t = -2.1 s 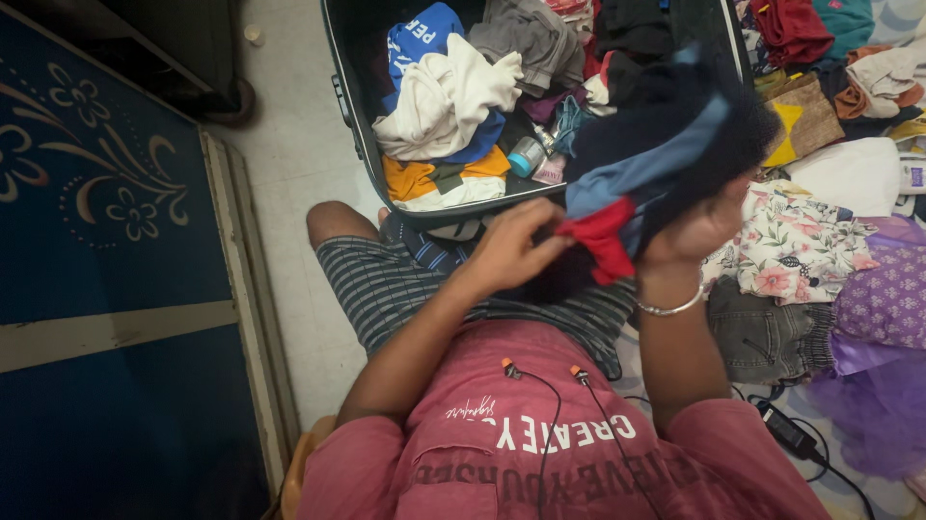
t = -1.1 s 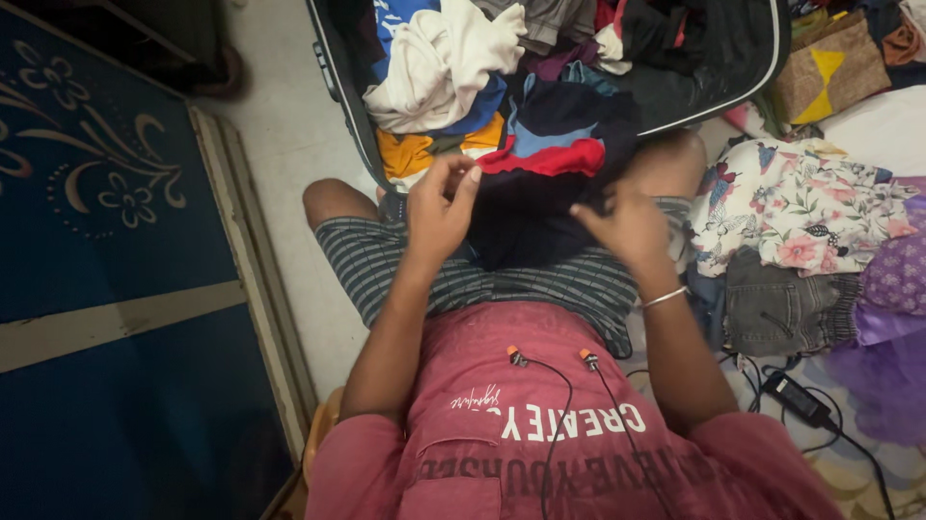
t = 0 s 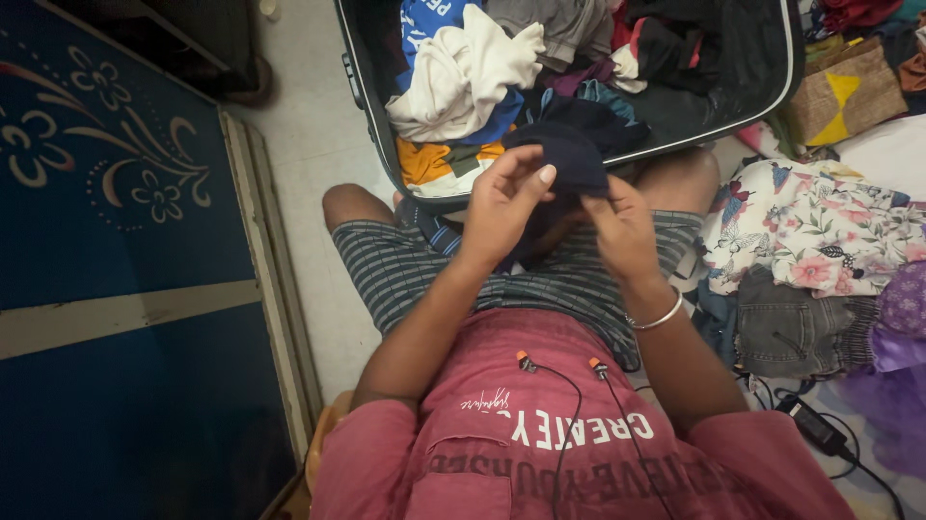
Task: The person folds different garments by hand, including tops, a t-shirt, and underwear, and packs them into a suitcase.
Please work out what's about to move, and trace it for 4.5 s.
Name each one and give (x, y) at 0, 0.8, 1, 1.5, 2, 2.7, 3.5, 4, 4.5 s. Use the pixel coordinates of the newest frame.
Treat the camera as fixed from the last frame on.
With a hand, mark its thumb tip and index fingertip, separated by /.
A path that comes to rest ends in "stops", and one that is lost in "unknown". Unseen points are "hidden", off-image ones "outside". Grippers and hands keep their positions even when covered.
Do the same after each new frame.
navy, light blue and red top: (567, 162) (572, 158) (569, 168) (567, 193) (575, 177) (579, 195) (559, 194) (558, 184) (600, 176)
left hand: (548, 171)/(552, 151) (559, 195)/(554, 191) (535, 193)/(515, 201) (522, 177)/(506, 178) (540, 197)/(521, 161) (530, 175)/(543, 163) (516, 141)/(532, 131) (508, 140)/(523, 121) (557, 216)/(539, 169)
right hand: (584, 193)/(571, 178) (567, 211)/(564, 207) (588, 192)/(575, 191) (607, 182)/(597, 175) (641, 169)/(622, 137) (622, 204)/(607, 185) (611, 172)/(609, 164) (612, 186)/(615, 166) (676, 127)/(650, 112)

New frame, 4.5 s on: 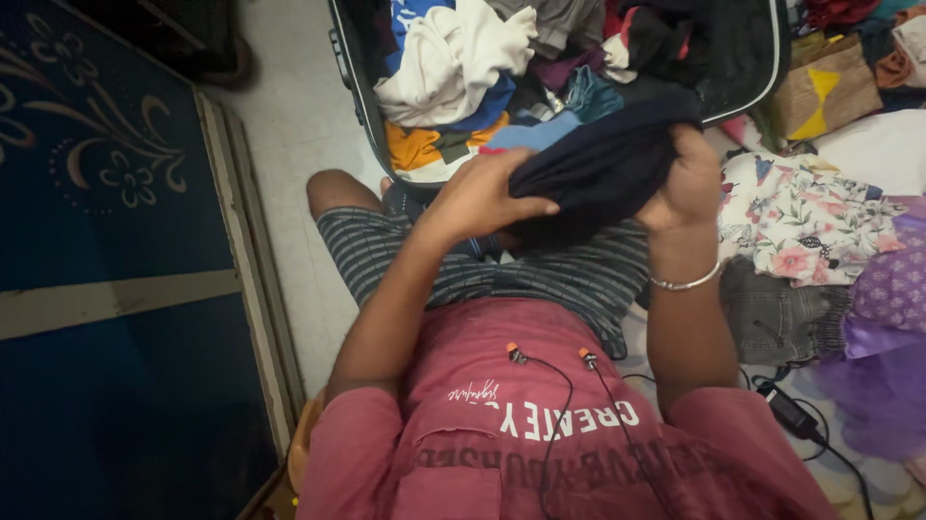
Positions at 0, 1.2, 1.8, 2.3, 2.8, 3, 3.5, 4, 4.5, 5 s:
navy, light blue and red top: (593, 166) (562, 169) (547, 162) (590, 175) (648, 150) (643, 158) (583, 149) (538, 157) (518, 151) (550, 155)
left hand: (548, 206)/(532, 157) (488, 124)/(519, 114) (488, 112)/(546, 104) (467, 106)/(480, 102) (583, 197)/(563, 133) (567, 186)/(560, 168) (422, 82)/(448, 66) (440, 104)/(457, 95) (393, 123)/(413, 114) (527, 183)/(508, 162)
right hand: (671, 118)/(646, 102) (651, 132)/(630, 121) (550, 213)/(556, 163) (774, 124)/(723, 124) (776, 183)/(695, 109) (793, 198)/(698, 135) (728, 121)/(721, 118) (632, 134)/(644, 116) (543, 178)/(551, 166) (542, 220)/(541, 207)

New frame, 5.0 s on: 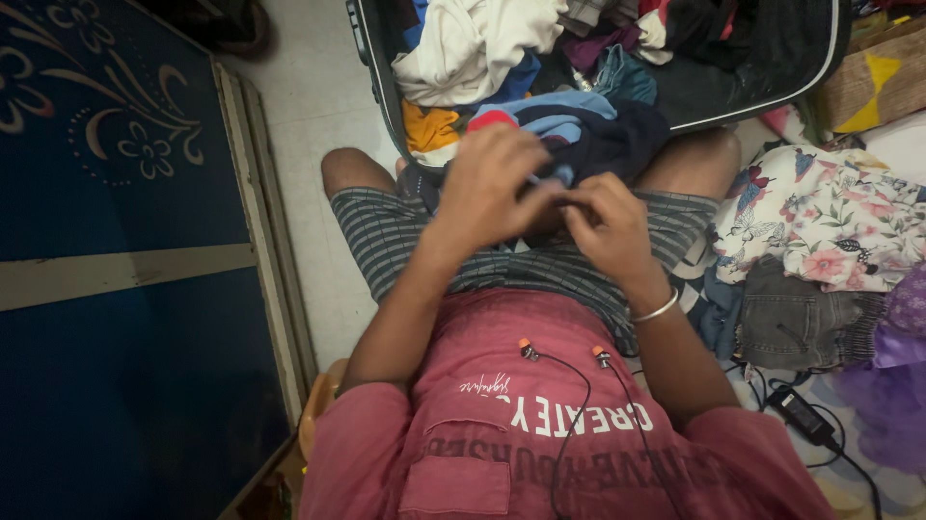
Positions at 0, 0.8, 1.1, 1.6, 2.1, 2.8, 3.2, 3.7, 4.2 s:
navy, light blue and red top: (579, 142) (550, 166) (496, 177) (615, 147) (588, 77) (541, 98) (554, 93) (553, 93) (584, 128)
left hand: (553, 171)/(533, 149) (460, 207)/(495, 173) (340, 159)/(344, 131) (394, 205)/(400, 211) (407, 61)/(383, 10) (523, 174)/(490, 124) (533, 163)/(508, 113) (528, 155)/(519, 124) (575, 231)/(587, 135)
right hand: (567, 209)/(566, 196) (607, 221)/(619, 204) (604, 270)/(612, 239) (732, 174)/(858, 134) (743, 57)/(837, 11) (629, 163)/(634, 172) (638, 143)/(649, 137) (537, 232)/(549, 221) (562, 206)/(569, 179)

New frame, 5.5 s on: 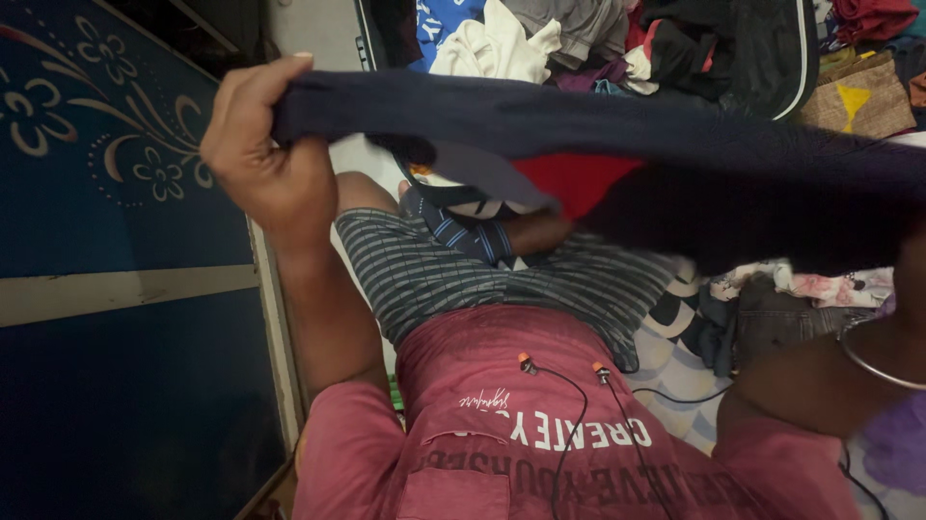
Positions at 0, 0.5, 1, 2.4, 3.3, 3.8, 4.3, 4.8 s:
navy, light blue and red top: (615, 159) (599, 185) (576, 129) (562, 131) (564, 133) (579, 136) (572, 127) (588, 128)
left hand: (308, 95)/(303, 58) (242, 109)/(231, 96) (420, 25)/outside (424, 180)/(401, 188) (418, 195)/(423, 183) (398, 197)/(408, 191) (415, 186)/(410, 154) (480, 154)/(464, 99)
right hand: (860, 217)/(893, 196) (890, 164)/(921, 143) (849, 62)/(876, 43) (700, 204)/(713, 203) (817, 184)/(810, 182) (804, 192)/(815, 194) (569, 224)/(585, 212) (545, 179)/(549, 165)

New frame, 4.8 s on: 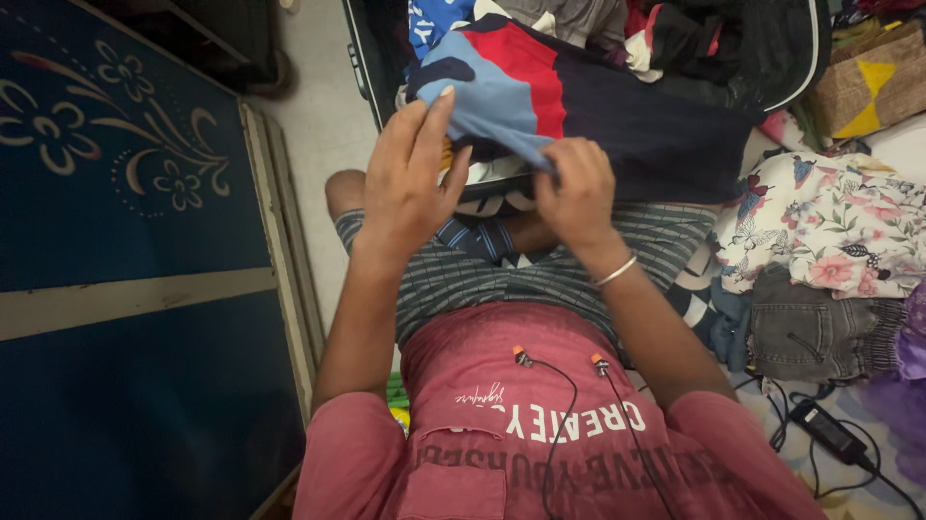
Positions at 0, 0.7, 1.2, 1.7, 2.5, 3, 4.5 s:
navy, light blue and red top: (579, 116) (580, 117) (560, 101) (572, 111) (576, 106) (577, 118) (549, 187)
left hand: (468, 148)/(446, 93) (460, 136)/(441, 127) (397, 132)/(383, 118) (506, 162)/(492, 156) (560, 145)/(552, 152) (543, 127)/(554, 105) (407, 236)/(414, 231)
right hand: (538, 170)/(541, 155) (551, 171)/(577, 145) (656, 147)/(649, 146) (640, 147)/(633, 135) (642, 139)/(639, 127) (582, 159)/(610, 130) (759, 207)/(739, 199)

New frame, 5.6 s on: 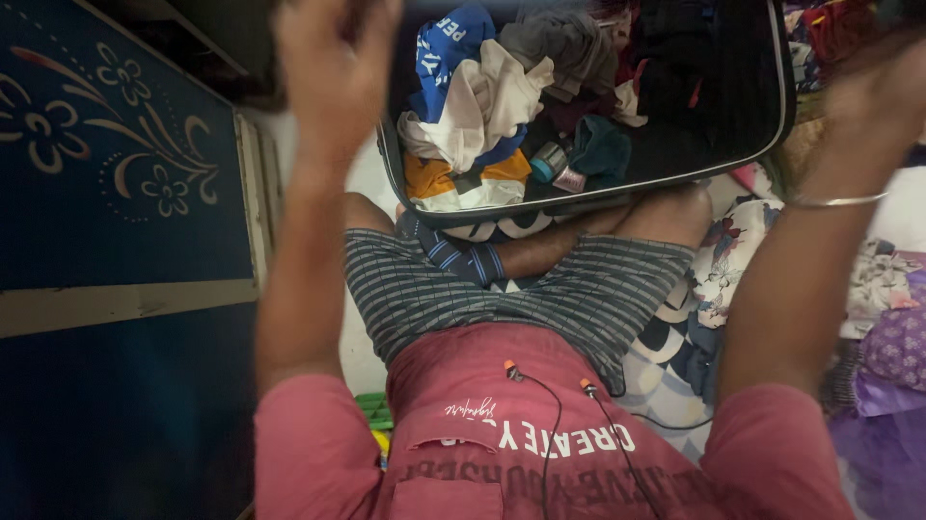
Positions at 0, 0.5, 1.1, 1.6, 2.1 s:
navy, light blue and red top: hidden (512, 105) (513, 105) (512, 81) (583, 161)
left hand: (383, 11)/outside (454, 203)/(456, 188) (443, 189)/(442, 163) (413, 112)/(396, 79) (414, 203)/(414, 185)
right hand: (912, 1)/outside (732, 150)/(723, 144) (594, 162)/(597, 137) (599, 141)/(599, 125) (835, 203)/(833, 175)

